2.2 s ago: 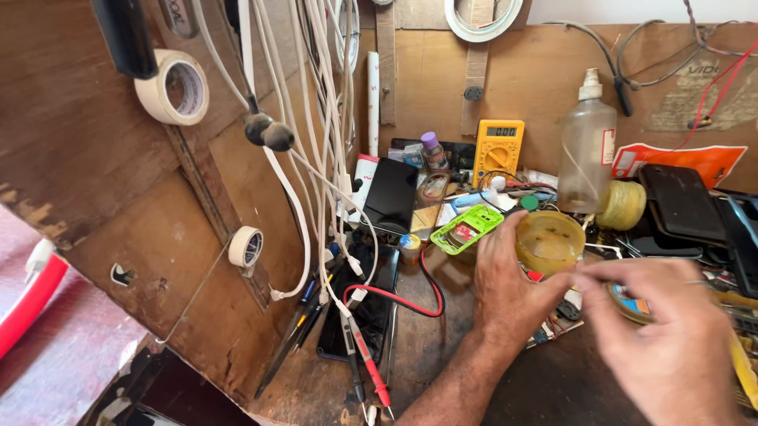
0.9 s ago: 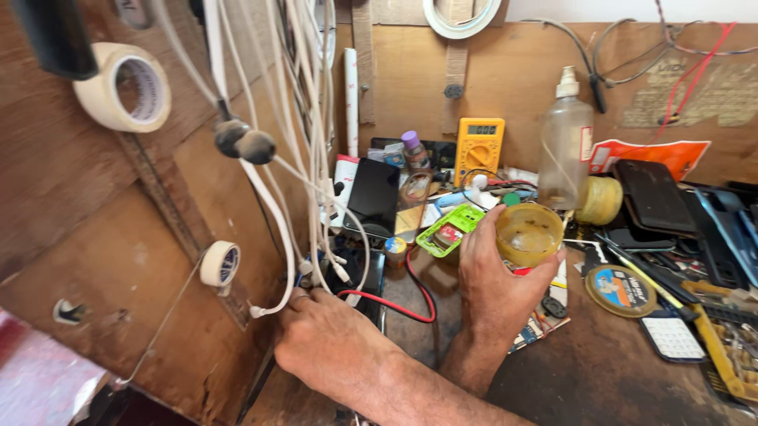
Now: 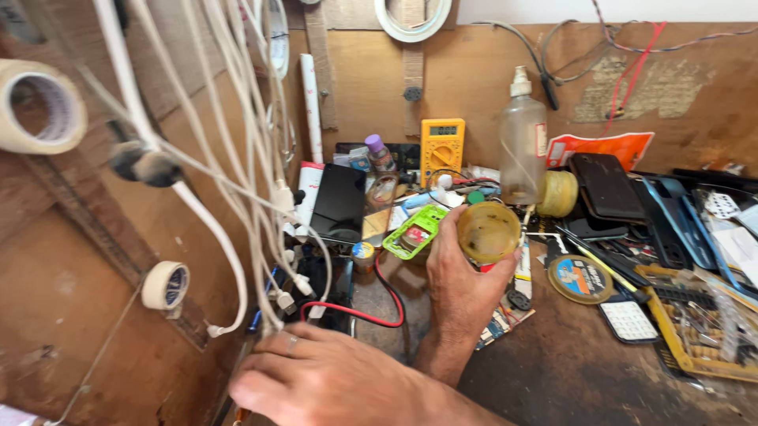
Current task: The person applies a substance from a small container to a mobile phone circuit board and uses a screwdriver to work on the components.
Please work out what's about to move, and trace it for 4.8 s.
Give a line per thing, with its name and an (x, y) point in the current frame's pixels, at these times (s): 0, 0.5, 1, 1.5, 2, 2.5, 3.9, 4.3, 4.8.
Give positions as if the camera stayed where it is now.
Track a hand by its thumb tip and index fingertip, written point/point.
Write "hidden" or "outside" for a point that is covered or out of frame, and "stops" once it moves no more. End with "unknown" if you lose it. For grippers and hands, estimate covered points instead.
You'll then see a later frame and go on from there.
round yellow flux tub: (488, 233) (492, 235) (507, 243) (504, 242) (505, 243) (509, 246) (521, 226) (512, 227) (512, 227)
black and yellow screwdriver: (242, 413) (606, 215) (530, 270) (525, 270) (532, 274) (556, 280) (619, 292) (611, 294) (606, 295)
left hand: (517, 252)/(466, 208) (513, 252)/(475, 202) (510, 268)/(495, 207) (505, 273)/(493, 208) (506, 269)/(500, 211) (504, 276)/(509, 216) (542, 247)/(508, 204) (496, 287)/(472, 267) (504, 340)/(481, 313)
right hand: (261, 417)/(258, 395) (606, 243)/(602, 213) (529, 280)/(530, 257) (519, 279)/(519, 259) (526, 279)/(526, 263) (545, 289)/(549, 263) (640, 298)/(607, 302) (635, 296)/(601, 305) (621, 304)/(593, 307)

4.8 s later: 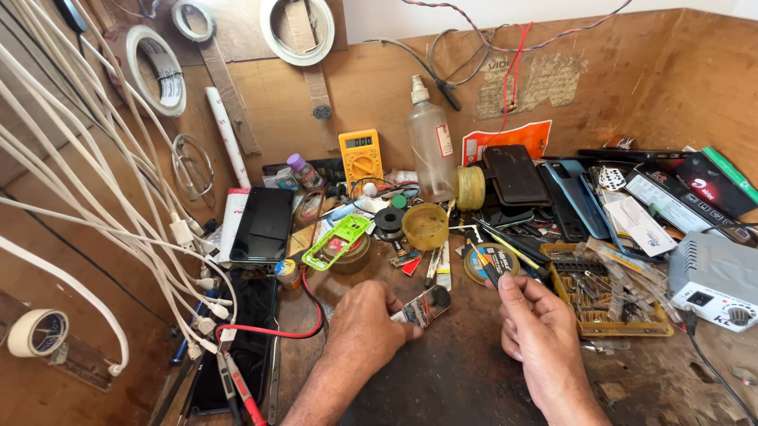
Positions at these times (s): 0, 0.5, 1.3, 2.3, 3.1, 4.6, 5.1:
black and yellow screwdriver: (495, 277) (494, 276) (477, 300) (469, 301) (460, 297) (516, 294) (492, 302)
phone circuit board: (422, 309) (417, 284) (419, 326) (416, 330) (417, 335) (446, 335) (427, 288)
left hand: (415, 334)/(395, 312) (407, 278)/(409, 280) (423, 299)/(425, 293) (425, 306)/(429, 297) (429, 311)/(431, 301) (423, 322)/(416, 330) (416, 302)/(415, 303)
right hand: (506, 283)/(489, 289) (505, 283)/(489, 290) (470, 303)/(471, 289) (465, 311)/(468, 291) (474, 309)/(470, 292) (502, 295)/(511, 279) (496, 314)/(496, 293)

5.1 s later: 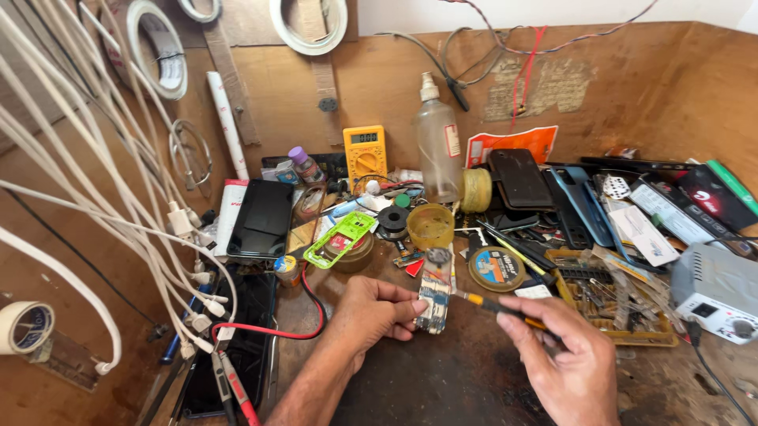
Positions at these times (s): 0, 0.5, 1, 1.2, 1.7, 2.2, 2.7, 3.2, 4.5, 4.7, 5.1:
black and yellow screwdriver: (505, 310) (486, 329) (484, 332) (484, 332) (483, 331) (485, 332) (485, 331) (488, 331) (489, 331) (484, 334) (484, 336)
right hand: (509, 322)/(509, 301) (493, 342)/(492, 320) (488, 345)/(489, 322) (488, 346)/(489, 323) (489, 344)/(489, 321) (489, 347)/(488, 325) (489, 344)/(490, 320) (491, 344)/(494, 321) (491, 345)/(492, 322) stops

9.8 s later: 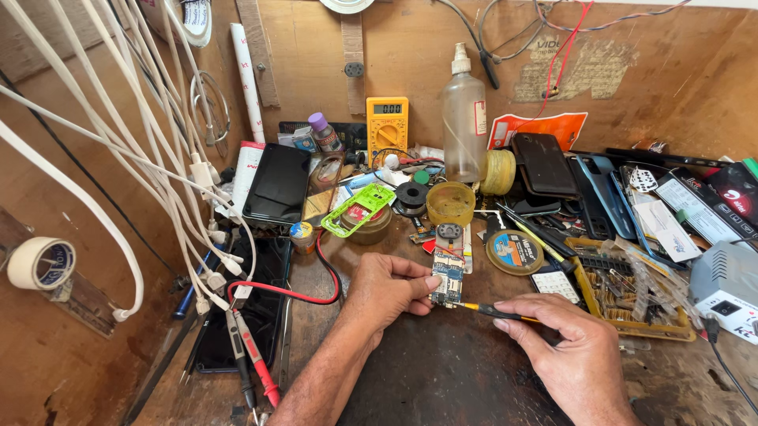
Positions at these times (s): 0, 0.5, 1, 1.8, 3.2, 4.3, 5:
black and yellow screwdriver: (500, 312) (503, 312) (500, 314) (502, 312) (503, 317) (525, 303) (528, 300)
phone circuit board: (448, 266) (447, 267) (447, 266) (448, 267) (447, 269) (448, 271) (453, 292)
small solder paste jar with orange label: (303, 239) (303, 239) (303, 239) (303, 239) (303, 239) (303, 239) (308, 222)
left hand: (436, 281)/(432, 280) (437, 281)/(432, 279) (438, 281)/(433, 278) (437, 281)/(434, 280) (437, 282)/(434, 280) (437, 283)/(434, 279) (311, 237)/(305, 215)
right hand: (503, 326)/(504, 304) (508, 325)/(510, 304) (503, 327)/(505, 306) (505, 327)/(507, 304) (506, 329)/(507, 309) (524, 315)/(527, 295) (525, 309)/(529, 286)

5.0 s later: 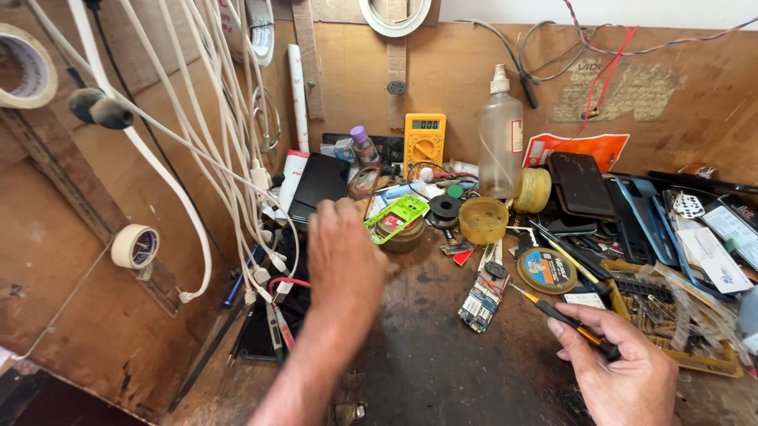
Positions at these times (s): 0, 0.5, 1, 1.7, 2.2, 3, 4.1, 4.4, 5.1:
black and yellow screwdriver: (564, 319) (577, 322) (604, 288) (488, 262) (485, 289) (500, 292) (571, 268) (580, 259) (528, 297)
small solder paste jar with orange label: (353, 228) (358, 216) (494, 259) (467, 273) (463, 293) (467, 283) (466, 266) (480, 265) (484, 275)
small blue and yellow jar cap: (352, 223) (357, 213) hidden hidden hidden (483, 275) (545, 263) stops
left hand: (355, 242)/(352, 222) (367, 222)/(343, 213) (494, 244)/(503, 233) (452, 245)/(464, 258) (455, 251)/(469, 265) (453, 251)/(468, 266) (448, 242)/(467, 247) (486, 281)/(483, 253) (471, 284)/(488, 254)
right hand: (560, 328)/(565, 305) (570, 321)/(573, 300) (613, 309)/(596, 312) (473, 268)/(482, 267) (470, 302)/(481, 273) (477, 300)/(482, 268) (541, 279)/(565, 257) (572, 263)/(581, 271) (509, 301)/(513, 281)

